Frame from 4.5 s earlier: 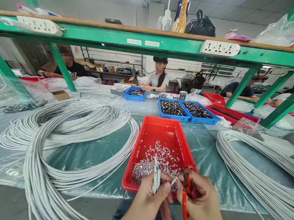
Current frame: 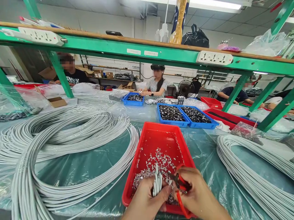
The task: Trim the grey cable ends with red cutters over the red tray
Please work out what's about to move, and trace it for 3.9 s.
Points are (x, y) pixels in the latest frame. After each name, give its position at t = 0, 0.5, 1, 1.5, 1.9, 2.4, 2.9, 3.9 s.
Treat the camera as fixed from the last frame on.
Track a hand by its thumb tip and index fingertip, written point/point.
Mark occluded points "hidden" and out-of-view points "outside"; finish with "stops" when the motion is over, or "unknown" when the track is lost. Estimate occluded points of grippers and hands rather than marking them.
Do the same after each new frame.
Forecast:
red-handled cutters: (179, 185) (184, 180) (186, 177) (182, 186) (194, 175) (175, 189) (177, 194) (177, 191)
bundle of grey cables: (158, 183) (152, 180) (152, 181) (153, 179) (150, 173) (149, 175) (151, 179) (151, 178)
left hand: (172, 186)/(169, 193) (165, 178)/(166, 188) (165, 179)/(166, 190) (167, 177)/(165, 189) (163, 171)/(160, 175) (161, 172)/(160, 176) (165, 176)/(163, 178) (167, 175)/(163, 177)
right hand: (177, 189)/(182, 193) (170, 180)/(174, 184) (164, 179)/(171, 177) (166, 183)/(172, 187) (178, 175)/(178, 178) (183, 201)/(170, 184) outside/(175, 179) (184, 218)/(174, 179)

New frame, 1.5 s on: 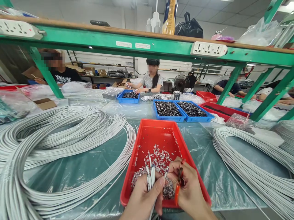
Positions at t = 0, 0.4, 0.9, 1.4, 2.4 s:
red-handled cutters: (180, 182) (192, 170) (173, 185) (176, 189) (175, 186)
bundle of grey cables: (151, 177) (148, 171) (146, 173) (149, 177) (149, 176)
left hand: (165, 174)/(163, 185) (161, 168)/(158, 173) (158, 170)/(158, 173) (163, 173)/(161, 175) (164, 172)/(161, 174)
right hand: (164, 179)/(171, 183) (176, 171)/(176, 174) (181, 195)/(169, 179) (184, 217)/(173, 174) (183, 212)/(172, 174)

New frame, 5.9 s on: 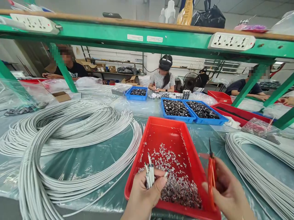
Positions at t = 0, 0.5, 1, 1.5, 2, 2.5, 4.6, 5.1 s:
red-handled cutters: (212, 170) (180, 193) (183, 197) (212, 180) (190, 191) (197, 181) hidden hidden
bundle of grey cables: (150, 175) (153, 177) (153, 180) (151, 175) (152, 180) (157, 178) (150, 219) (152, 219)
left hand: (168, 176)/(166, 177) (171, 176)/(167, 180) (170, 181)/(170, 183) (168, 175)/(166, 178) (171, 179)/(170, 184) (171, 178)/(170, 190) outside outside
right hand: (192, 185)/(195, 155) outside/(174, 180) outside/(177, 183) (198, 177)/(200, 158) (172, 181)/(182, 198) (170, 175)/(174, 183) unknown

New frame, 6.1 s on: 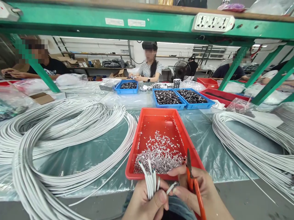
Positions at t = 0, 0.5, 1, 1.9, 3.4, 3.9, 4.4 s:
red-handled cutters: (192, 181) (195, 171) (195, 165) (183, 158) (174, 168) (187, 167) (192, 168)
bundle of grey cables: (151, 183) (153, 184) (155, 185) (141, 177) hidden hidden hidden
right hand: (172, 190)/(169, 179) (170, 183)/(179, 181) (184, 177)/(193, 186) (185, 171)/(177, 148) (174, 187)/(179, 197) (175, 175)/(173, 179) (181, 170)/(178, 177)

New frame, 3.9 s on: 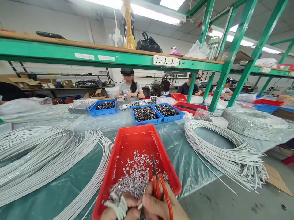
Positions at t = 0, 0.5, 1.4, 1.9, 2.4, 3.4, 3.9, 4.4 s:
red-handled cutters: (158, 185) (160, 184) (149, 178) (159, 181) (159, 175) (158, 195) (158, 209) (159, 199)
bundle of grey cables: hidden hidden (128, 202) (126, 197) (133, 214) (111, 212) (112, 213) (121, 214)
right hand: (144, 198)/(146, 203) (149, 189)/(149, 199) (146, 189)/(149, 202) (142, 204)/(147, 194) (146, 176)/(154, 183) unknown

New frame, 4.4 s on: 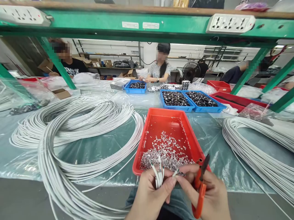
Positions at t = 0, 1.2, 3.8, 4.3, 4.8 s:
red-handled cutters: (200, 183) (197, 165) (192, 192) (197, 181) (202, 180)
bundle of grey cables: (159, 177) (160, 170) (153, 178) (154, 179) (158, 182)
left hand: (178, 175)/(177, 181) (176, 175)/(175, 183) (172, 175)/(167, 181) (169, 180)/(170, 195) (175, 182)/(174, 188)
right hand: (177, 178)/(179, 173) (179, 170)/(175, 166) (201, 206)/(186, 180) (200, 191)/(190, 173) (175, 177)/(179, 178)

